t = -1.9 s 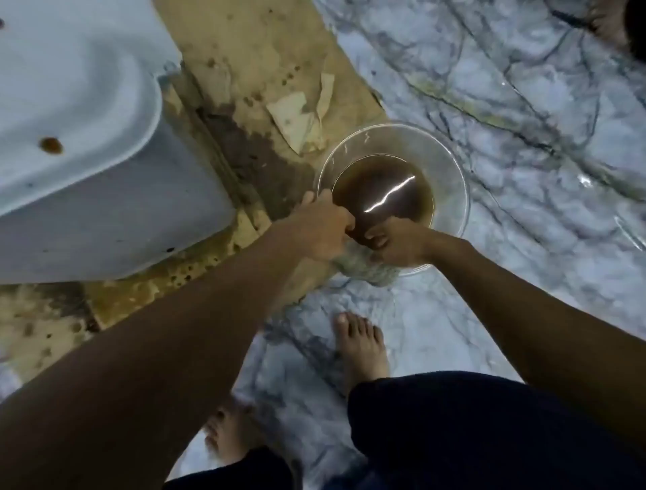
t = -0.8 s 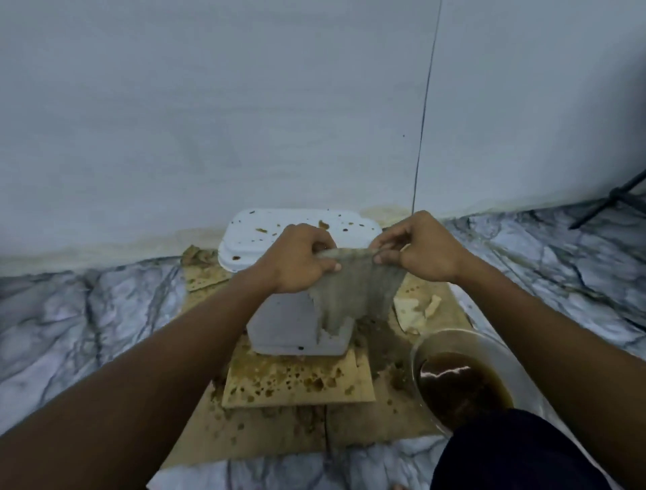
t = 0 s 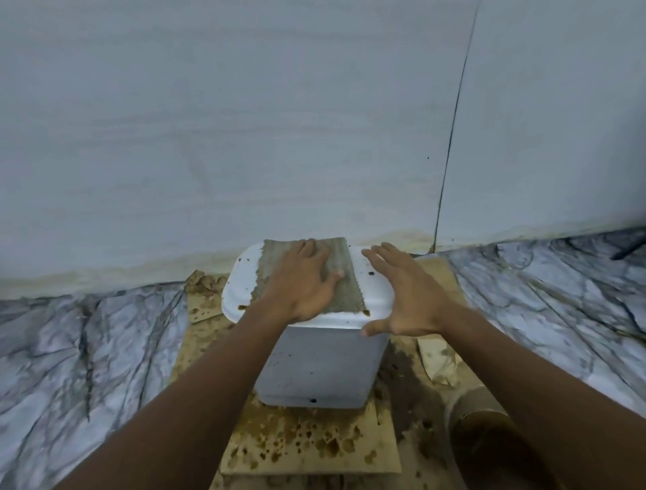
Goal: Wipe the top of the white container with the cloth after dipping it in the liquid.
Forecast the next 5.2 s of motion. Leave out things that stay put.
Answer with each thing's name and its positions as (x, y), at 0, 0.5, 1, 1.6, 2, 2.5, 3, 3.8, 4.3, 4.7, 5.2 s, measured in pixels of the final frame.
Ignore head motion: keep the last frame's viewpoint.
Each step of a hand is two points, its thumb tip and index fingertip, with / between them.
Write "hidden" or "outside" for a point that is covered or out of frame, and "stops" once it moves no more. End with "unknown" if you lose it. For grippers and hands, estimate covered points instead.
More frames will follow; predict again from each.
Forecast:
grey-green cloth: (308, 276) (297, 284) (316, 291) (317, 288) (295, 268) (294, 279) (327, 275) (362, 280) (350, 282) (345, 280) (358, 281)
left hand: (342, 266)/(327, 242) (331, 283)/(323, 252) (346, 292)/(345, 259) (344, 287)/(343, 256) (326, 258)/(314, 235) (324, 270)/(315, 243) (359, 268)/(346, 241) (395, 274)/(391, 248) (353, 274)/(340, 245) (305, 280)/(297, 251) (299, 280)/(292, 253)
right hand: (357, 328)/(364, 247) (357, 329)/(358, 261) (358, 324)/(359, 265) (361, 328)/(362, 266) (357, 326)/(360, 263) (355, 325)/(361, 261) (380, 322)/(395, 260) (383, 326)/(395, 259) (348, 300)/(357, 250) (311, 292)/(317, 251) (325, 280)/(329, 250)

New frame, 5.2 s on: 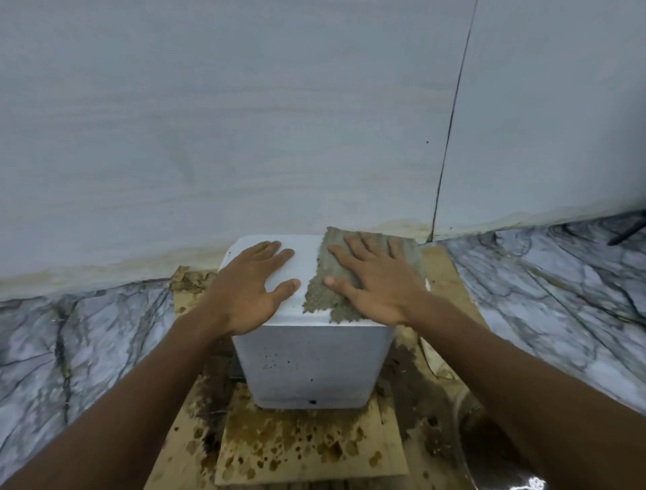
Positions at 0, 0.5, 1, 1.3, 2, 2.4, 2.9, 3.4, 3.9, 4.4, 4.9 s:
grey-green cloth: (365, 275) (391, 284) (386, 271) (383, 283) (351, 294) (332, 287) (348, 287) (287, 286) (300, 290) (278, 290) (306, 278)
left hand: (300, 276)/(291, 245) (306, 282)/(297, 248) (308, 277)/(300, 245) (302, 282)/(296, 248) (345, 253)/(336, 224) (379, 299)/(373, 249) (404, 297)/(386, 247) (340, 298)/(325, 247) (347, 317)/(342, 259) (326, 307)/(315, 254) (362, 284)/(344, 240)
right hand: (329, 275)/(331, 241) (381, 287)/(380, 256) (375, 260)/(376, 237) (355, 289)/(355, 254) (376, 310)/(385, 239) (395, 328)/(394, 251) (397, 320)/(394, 256) (393, 321)/(390, 257) (393, 320)/(388, 257) (392, 319)/(388, 255) (365, 305)/(363, 254)

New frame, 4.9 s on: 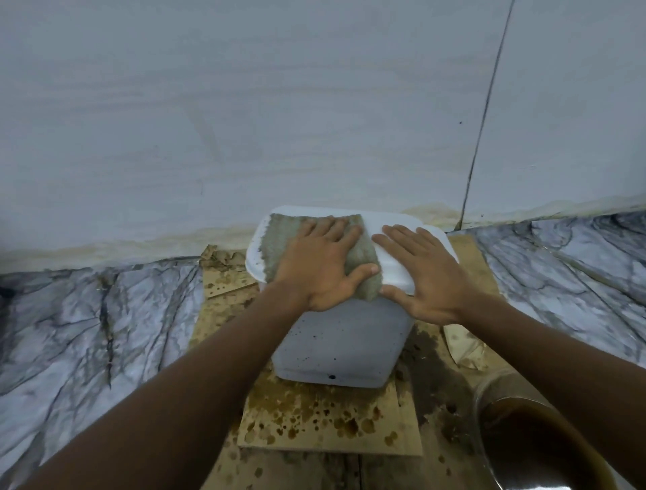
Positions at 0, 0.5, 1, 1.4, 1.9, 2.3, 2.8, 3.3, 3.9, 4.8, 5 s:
grey-green cloth: (319, 255) (275, 259) (290, 249) (281, 262) (285, 255) (289, 245) (307, 263) (285, 252) (295, 268) (291, 229) (293, 224)
white lidded plastic container: (343, 298) (343, 298) (343, 298) (343, 298) (343, 298) (343, 298) (343, 298) (343, 298) (343, 298) (335, 283) (337, 277)
left hand: (375, 262)/(359, 219) (310, 264)/(301, 223) (312, 229)/(297, 204) (307, 244)/(292, 215) (315, 244)/(299, 215) (310, 221)/(298, 200) (349, 254)/(341, 226) (303, 226)/(289, 205) (334, 257)/(318, 230) (314, 226)/(305, 201) (315, 239)/(305, 204)
right hand: (377, 283)/(378, 234) (367, 290)/(366, 239) (368, 292)/(367, 240) (366, 292)/(366, 240) (367, 292)/(367, 240) (367, 291)/(366, 239) (368, 291)/(367, 242) (366, 291)/(366, 240) (367, 287)/(368, 237) (364, 241)/(365, 206) (363, 224)/(363, 195)

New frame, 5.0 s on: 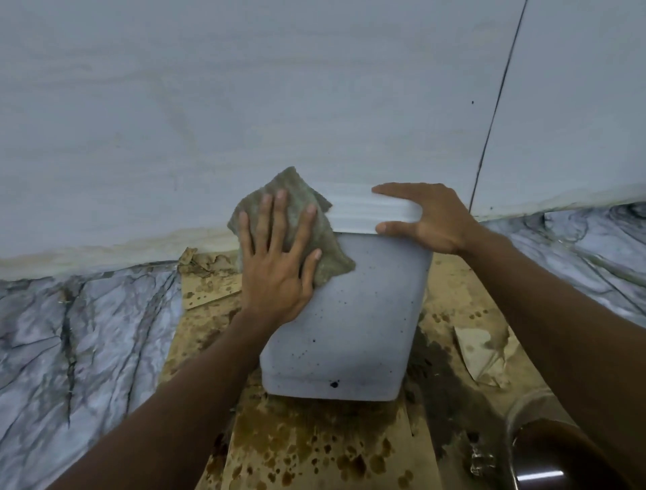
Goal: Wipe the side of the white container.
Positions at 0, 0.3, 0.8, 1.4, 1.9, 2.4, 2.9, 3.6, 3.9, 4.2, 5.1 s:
grey-green cloth: (288, 227) (299, 244) (306, 259) (342, 271) (368, 265) (354, 276) (371, 322) (366, 319) (357, 336) (368, 330) (307, 304)
white lidded plastic container: (343, 291) (343, 282) (343, 276) stops
left hand: (315, 245)/(302, 201) (326, 256)/(306, 213) (339, 271)/(316, 223) (371, 283)/(371, 240) (406, 271)/(398, 229) (387, 290)/(389, 246) (397, 342)/(415, 305) (392, 336)/(405, 298) (381, 358)/(394, 319) (395, 347)/(408, 307) (330, 314)/(326, 272)
right hand: (377, 225)/(374, 189) (378, 209)/(375, 181) (378, 207)/(375, 181) (374, 208)/(372, 182) (377, 208)/(375, 184) (377, 213)/(376, 187) (379, 211)/(378, 184) stops

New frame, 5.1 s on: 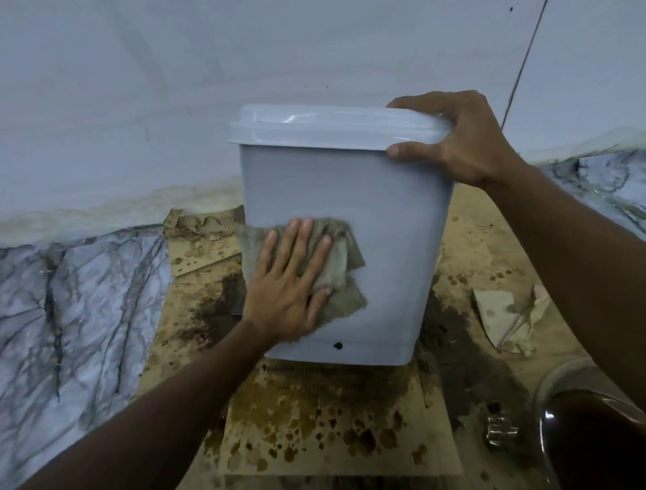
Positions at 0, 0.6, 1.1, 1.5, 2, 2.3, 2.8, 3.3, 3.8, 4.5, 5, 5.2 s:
grey-green cloth: (303, 271) (294, 250) (306, 290) (327, 319) (350, 288) (322, 237) (367, 339) (333, 210) (304, 204) (361, 200) (375, 220) (304, 203)
left hand: (331, 282)/(324, 231) (313, 252)/(299, 203) (335, 298)/(327, 250) (349, 339)/(364, 298) (376, 301)/(382, 250) (353, 235)/(332, 184) (377, 366)/(412, 327) (363, 203)/(334, 157) (311, 192)/(284, 152) (394, 189)/(352, 155) (404, 223)/(401, 171) (324, 196)/(295, 150)
right hand: (390, 141)/(393, 108) (390, 141)/(395, 112) (386, 141)/(391, 110) (389, 142)/(394, 109) (390, 144)/(396, 110) (383, 140)/(390, 106) (392, 141)/(396, 109) (394, 135)/(398, 107) (396, 132)/(396, 103) (401, 129)/(398, 103) stops

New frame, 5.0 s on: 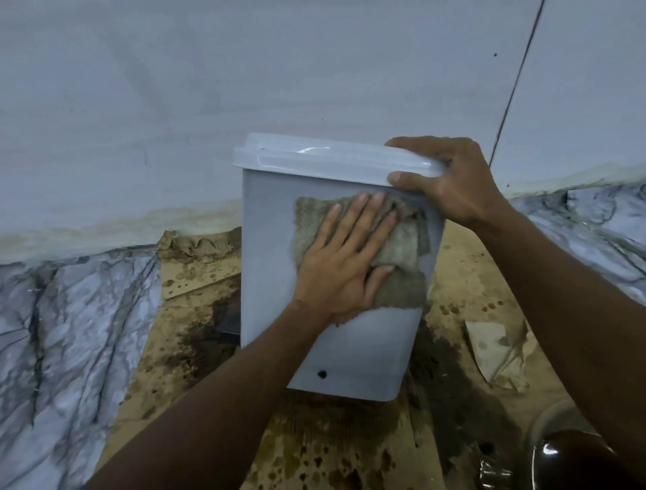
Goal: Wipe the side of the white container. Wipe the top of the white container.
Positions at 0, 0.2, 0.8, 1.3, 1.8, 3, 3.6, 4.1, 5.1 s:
grey-green cloth: (361, 253) (291, 234) (297, 278) (240, 218) (280, 222) (204, 265) (258, 267) (268, 243) (273, 249)
white lidded plastic container: (335, 265) (332, 266) (333, 269) (334, 282) (322, 315) (324, 345) (324, 345) (325, 327) (327, 326)
left hand: (390, 256)/(387, 206) (312, 228)/(284, 182) (325, 282)/(308, 233) (188, 200)/(199, 191) (328, 218)/(336, 173) (215, 265)/(217, 195) (319, 250)/(303, 185) (313, 214)/(297, 184) (325, 237)/(308, 189)
right hand: (390, 168)/(390, 140) (386, 169)/(385, 139) (386, 174)/(386, 143) (390, 189)/(391, 155) (380, 270)/(380, 194) (379, 336)/(383, 213) (376, 339)/(382, 212) (407, 319)/(386, 200) (415, 359)/(398, 225)

